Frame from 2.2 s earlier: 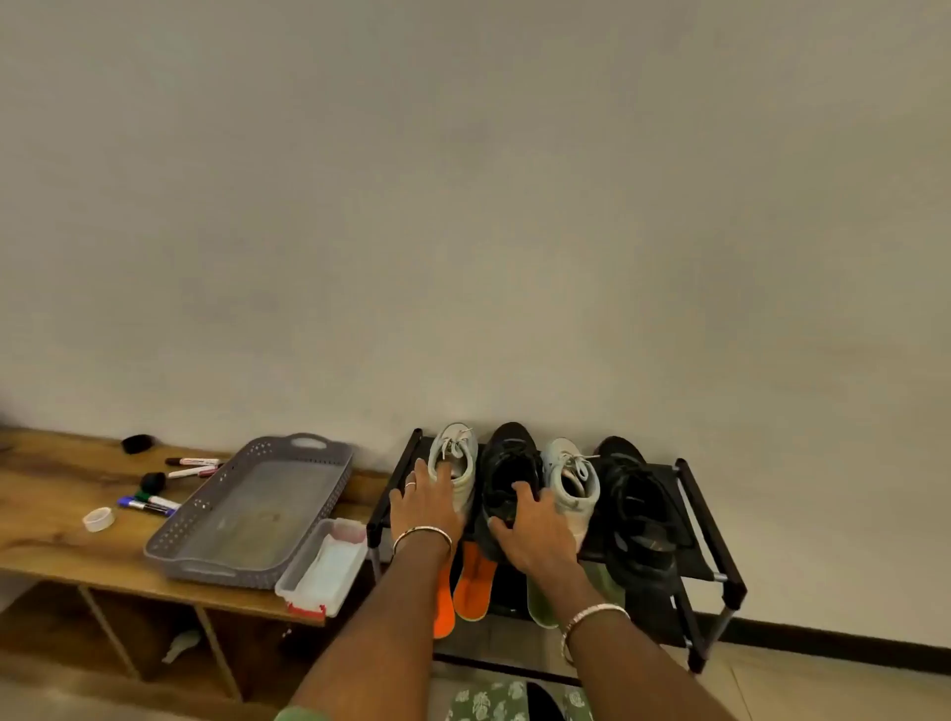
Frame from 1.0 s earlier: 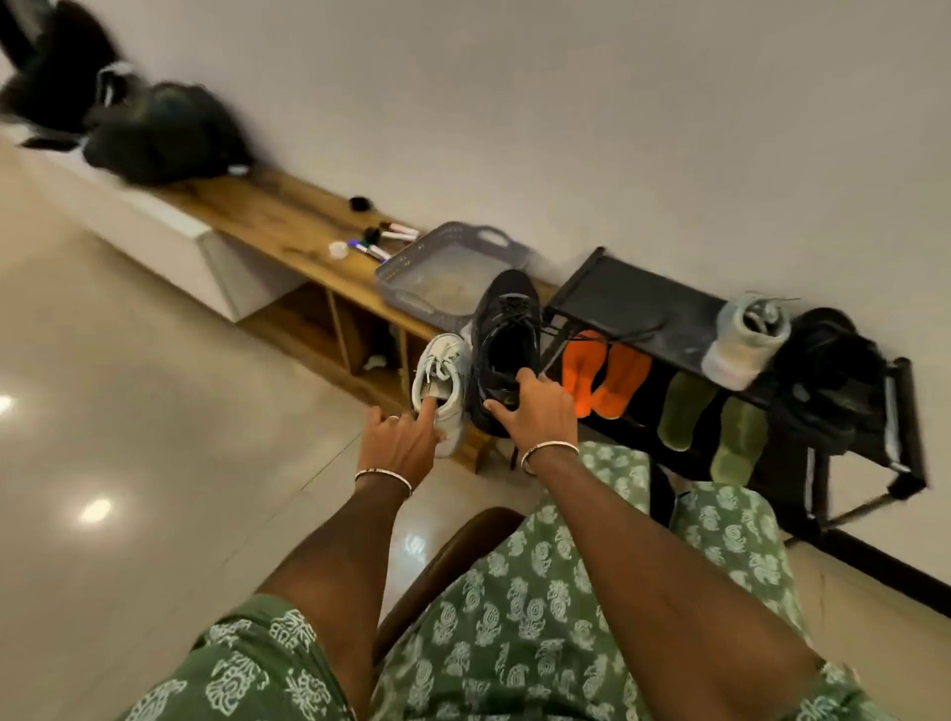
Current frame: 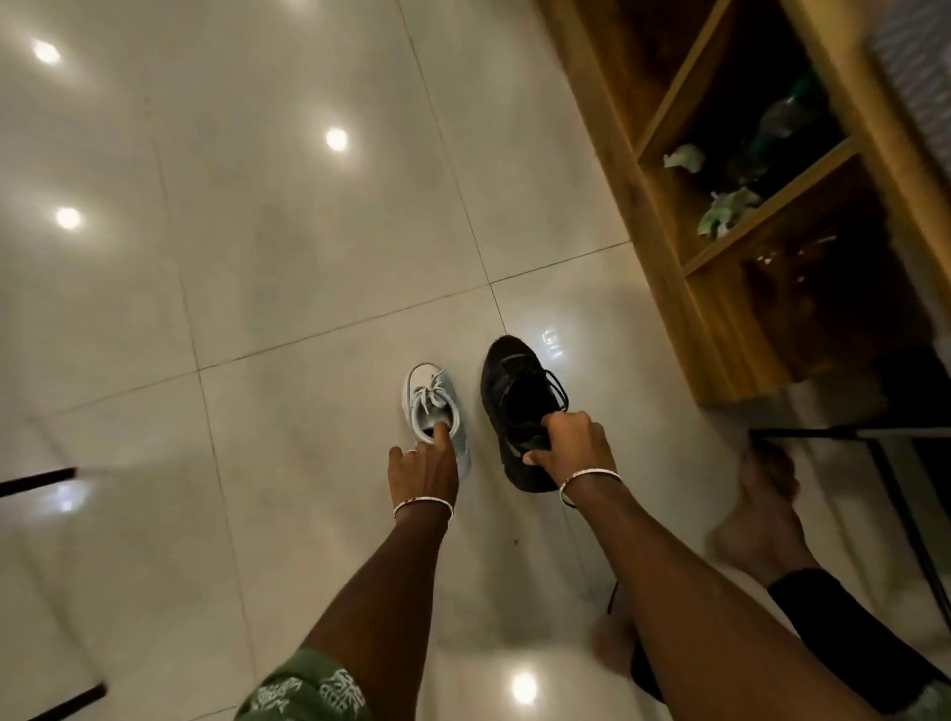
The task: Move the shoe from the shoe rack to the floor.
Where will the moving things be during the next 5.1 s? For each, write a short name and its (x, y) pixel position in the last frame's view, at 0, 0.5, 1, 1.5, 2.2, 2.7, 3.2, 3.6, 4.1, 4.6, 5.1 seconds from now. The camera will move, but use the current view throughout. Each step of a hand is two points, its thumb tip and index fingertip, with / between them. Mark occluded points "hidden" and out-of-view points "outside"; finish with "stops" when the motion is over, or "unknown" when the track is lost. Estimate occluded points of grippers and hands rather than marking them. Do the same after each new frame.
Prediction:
black sneaker: (522, 409) (505, 380) (523, 392) stops
white and light blue sneaker: outside outside outside outside outside outside outside outside (624, 416) (586, 401) (583, 379)
black sneaker: hidden hidden hidden hidden hidden hidden hidden hidden (779, 434) (693, 424) (644, 382)
left hand: (442, 490)/(438, 460) (456, 497)/(435, 457) (494, 461)/(471, 436) (705, 457)/(699, 408) unknown
right hand: (525, 456)/(545, 434) (520, 456)/(520, 450) (583, 432)/(576, 441) (850, 491)/(822, 484) unknown

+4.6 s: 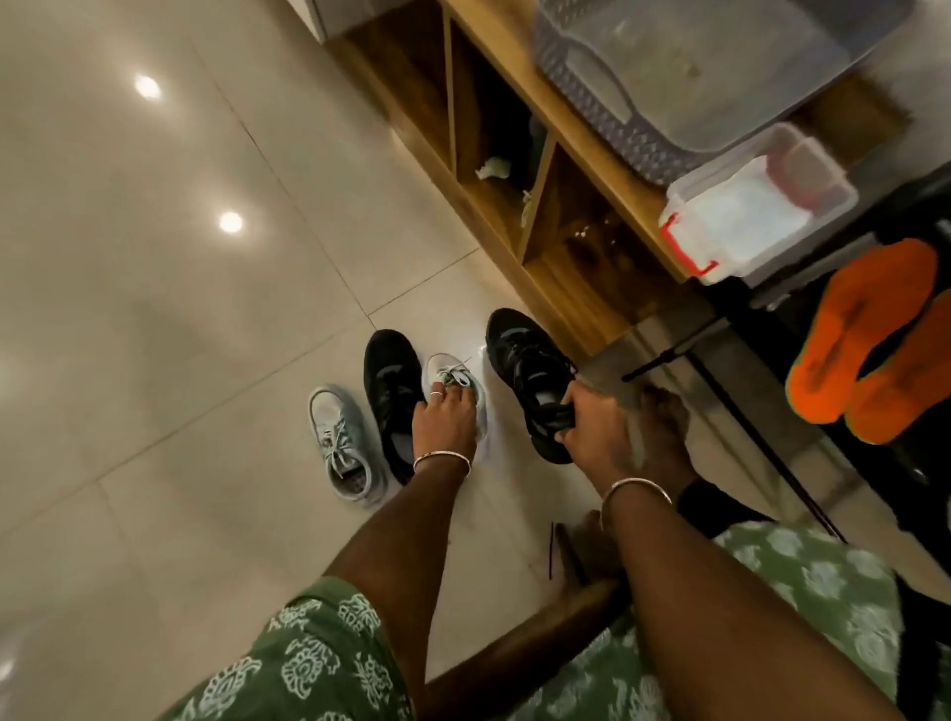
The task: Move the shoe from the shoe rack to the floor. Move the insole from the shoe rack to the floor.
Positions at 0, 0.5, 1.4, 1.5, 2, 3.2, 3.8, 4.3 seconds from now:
white and light blue sneaker: (453, 391) (458, 378) (467, 376) stops
black sneaker: (533, 382) (513, 361) (520, 356) stops
orange insole: (859, 327) (859, 327) (859, 327) (859, 327) (859, 327) outside outside outside
orange insole: (909, 375) (909, 375) (909, 375) (909, 375) (909, 375) outside outside outside
left hand: (461, 417)/(461, 390) (461, 423)/(467, 410) (645, 364)/(638, 359) (688, 371)/(684, 369) (795, 395)/(769, 395) unknown
right hand: (564, 430)/(571, 408) (545, 422)/(540, 406) (662, 375)/(649, 369) (716, 395)/(701, 398) (842, 429)/(847, 442) unknown

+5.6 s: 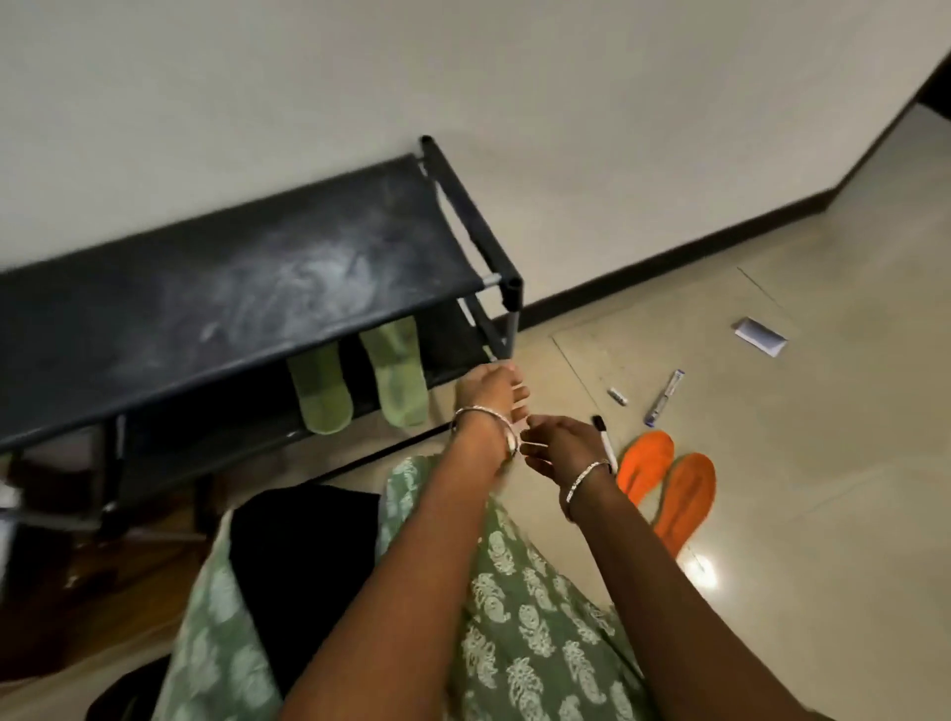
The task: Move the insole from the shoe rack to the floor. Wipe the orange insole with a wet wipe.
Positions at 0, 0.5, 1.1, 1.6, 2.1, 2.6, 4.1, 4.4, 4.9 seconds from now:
green insole: (319, 388) (319, 388) (312, 384) (392, 431) (722, 433) (774, 512) (784, 543) (784, 543) hidden
green insole: (397, 372) (397, 372) (389, 365) (513, 385) (882, 387) (839, 566) (808, 588) (808, 588) hidden
right hand: (537, 436)/(527, 428) (411, 389)/(426, 402) (396, 389)/(404, 389) (584, 411)/(585, 422) (939, 450)/(942, 457) (825, 626)/(837, 629) (740, 561)/(734, 548) (695, 466)/(685, 450) (430, 405)/(421, 396)

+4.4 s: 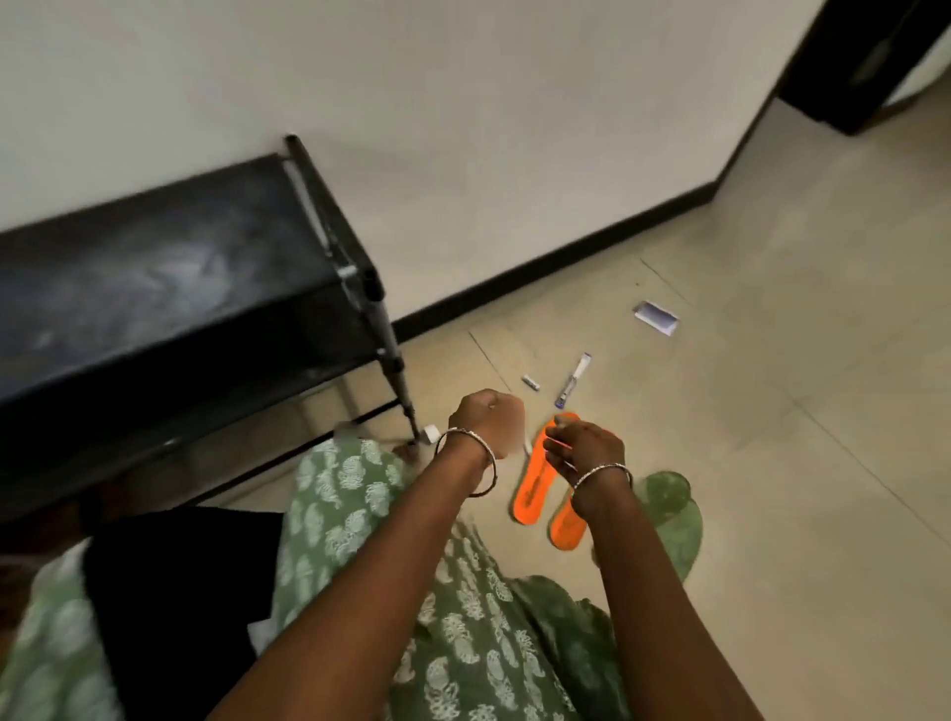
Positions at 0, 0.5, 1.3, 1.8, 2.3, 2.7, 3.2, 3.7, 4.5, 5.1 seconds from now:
white wet wipe: hidden hidden hidden hidden outside outside outside outside (495, 335) (687, 488)
left hand: (514, 410)/(523, 414) (140, 415)/(148, 409) outside outside outside outside outside outside (469, 336)/(490, 326) (616, 456)/(626, 461)
right hand: (558, 433)/(550, 421) (257, 392)/(247, 384) outside outside outside outside outside outside (489, 371)/(507, 333) (700, 497)/(696, 492)

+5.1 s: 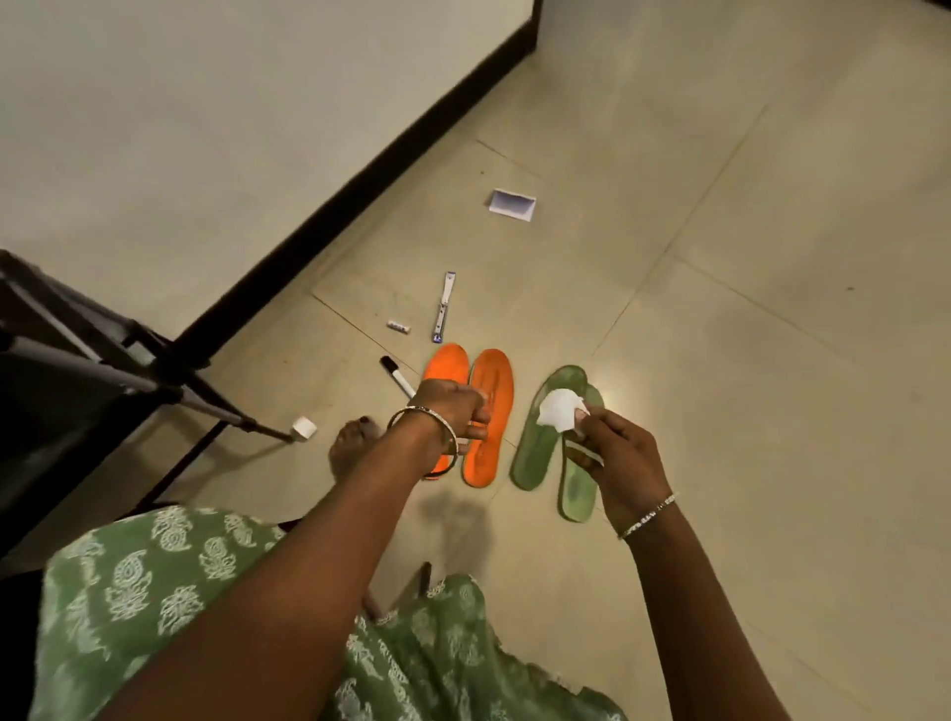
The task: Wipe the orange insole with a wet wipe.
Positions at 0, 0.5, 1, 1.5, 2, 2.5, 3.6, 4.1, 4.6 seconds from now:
orange insole: (443, 389) (443, 389) (443, 406) (437, 389) (277, 297) outside hidden hidden hidden
white wet wipe: (560, 410) (501, 440) (496, 449) (472, 392) (323, 406) hidden hidden hidden hidden
left hand: (478, 402)/(488, 405) (424, 445)/(418, 464) (434, 439)/(429, 450) (427, 395)/(428, 397) (266, 392)/(264, 391) unknown
right hand: (575, 415)/(571, 411) (512, 436)/(518, 444) (485, 437)/(490, 437) (480, 369)/(469, 380) (304, 428)/(329, 368) unknown

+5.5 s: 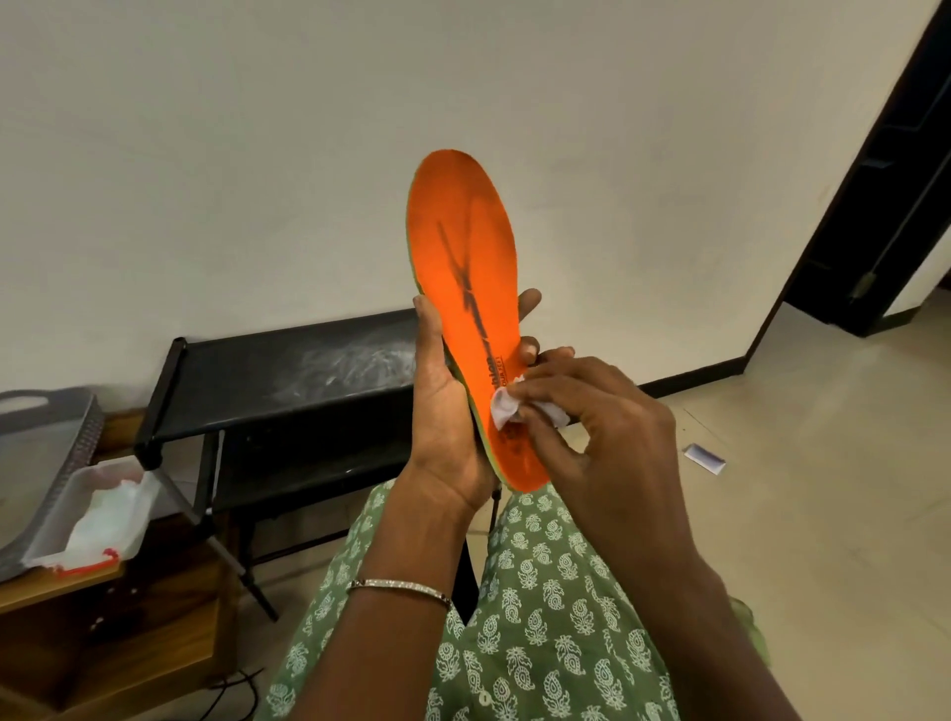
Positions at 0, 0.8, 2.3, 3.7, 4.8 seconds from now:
orange insole: (474, 315) (455, 327) (479, 344) stops
white wet wipe: (520, 407) (500, 441) (495, 451) (499, 434) (528, 414)
left hand: (431, 303)/(540, 305) (424, 300)/(533, 317) (445, 317)/(545, 335) (436, 315)/(538, 328) (434, 310)/(538, 315)
right hand: (521, 408)/(515, 383) (521, 465)/(487, 432) (506, 477)/(489, 457) (492, 456)/(470, 400) (525, 432)/(505, 388)

